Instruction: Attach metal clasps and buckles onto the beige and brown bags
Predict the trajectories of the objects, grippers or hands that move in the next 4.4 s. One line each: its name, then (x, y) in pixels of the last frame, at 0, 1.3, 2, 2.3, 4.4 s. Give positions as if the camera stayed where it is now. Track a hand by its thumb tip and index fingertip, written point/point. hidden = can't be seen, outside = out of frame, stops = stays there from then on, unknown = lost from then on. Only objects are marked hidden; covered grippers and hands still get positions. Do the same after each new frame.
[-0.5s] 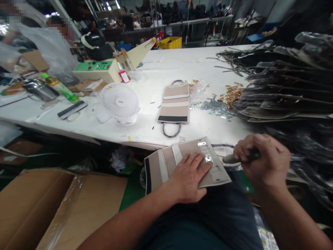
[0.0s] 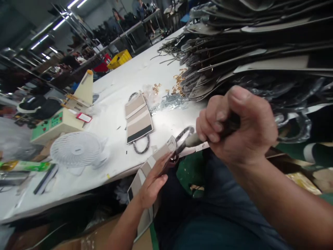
brown bag panel with beige lining: (150, 182) (147, 183) (154, 205) (152, 210) (165, 191)
gray hand tool with dark handle: (213, 132) (190, 152) (201, 151) (209, 151) hidden
left hand: (167, 175)/(171, 155) (150, 174)/(156, 165) (158, 206)/(167, 176) (160, 205)/(173, 187) (189, 201)/(190, 175)
right hand: (226, 86)/(229, 121) (182, 155)/(180, 157) unknown

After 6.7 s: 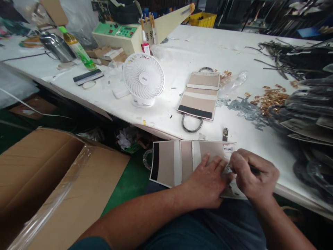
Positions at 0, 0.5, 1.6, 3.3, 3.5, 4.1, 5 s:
brown bag panel with beige lining: (193, 167) (192, 169) (228, 176) (214, 171) (217, 173) (217, 170) (216, 163)
gray hand tool with dark handle: (246, 169) (247, 169) hidden hidden hidden (272, 202) (230, 173)
left hand: (223, 197)/(233, 175) (223, 198)/(233, 175) (227, 185)/(231, 168) (196, 146)/(201, 138) (202, 148)/(213, 144) (218, 157)/(218, 147) (215, 156)/(209, 152)
right hand: (235, 155)/(238, 173) (259, 152)/(261, 172) outside unknown

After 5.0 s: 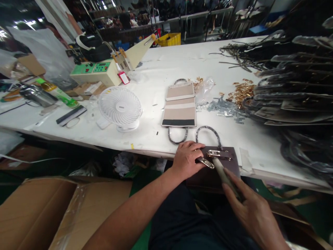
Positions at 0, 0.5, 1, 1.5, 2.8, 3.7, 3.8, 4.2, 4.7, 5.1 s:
gray hand tool with dark handle: (225, 178) (216, 180) (215, 178) (215, 178) (240, 174) (219, 177) (218, 176) (214, 173) stops
right hand: (226, 186)/(225, 171) (217, 184)/(213, 168) (215, 182)/(213, 167) (214, 180)/(213, 167) (243, 175)/(239, 164) (222, 180)/(216, 168) (220, 179)/(214, 167) (215, 177)/(212, 168) (212, 176)/(212, 168) (212, 176)/(211, 169)

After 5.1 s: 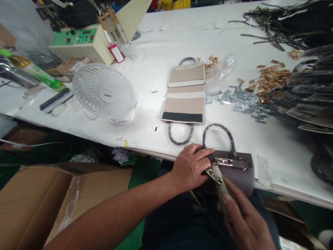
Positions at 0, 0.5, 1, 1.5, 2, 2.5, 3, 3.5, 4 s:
brown bag panel with beige lining: (224, 175) (225, 175) (223, 174) (223, 176) (222, 183) (243, 224) hidden hidden hidden
gray hand tool with dark handle: (222, 189) (222, 189) (220, 189) (226, 197) (267, 198) (296, 216) hidden hidden hidden
left hand: (212, 171)/(207, 167) (214, 170)/(209, 167) (213, 170)/(210, 166) (215, 173)/(209, 166) (214, 174)/(207, 168) (219, 175)/(218, 168) unknown
right hand: (222, 192)/(218, 177) (224, 194)/(220, 180) (222, 188)/(219, 179) (229, 200)/(222, 180) (282, 205)/(256, 177) (287, 230)/(289, 191) unknown

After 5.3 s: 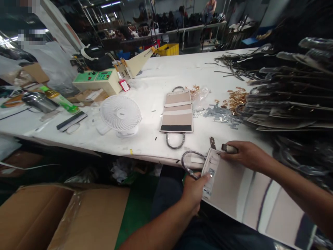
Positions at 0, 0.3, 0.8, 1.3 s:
brown bag panel with beige lining: (252, 198) (248, 192) (249, 188) (257, 193)
gray hand tool with dark handle: (229, 149) (257, 155) (238, 162) (225, 159)
right hand: (221, 154)/(229, 155) (243, 143)/(249, 143) (245, 146)/(248, 159) (218, 148)/(224, 160)

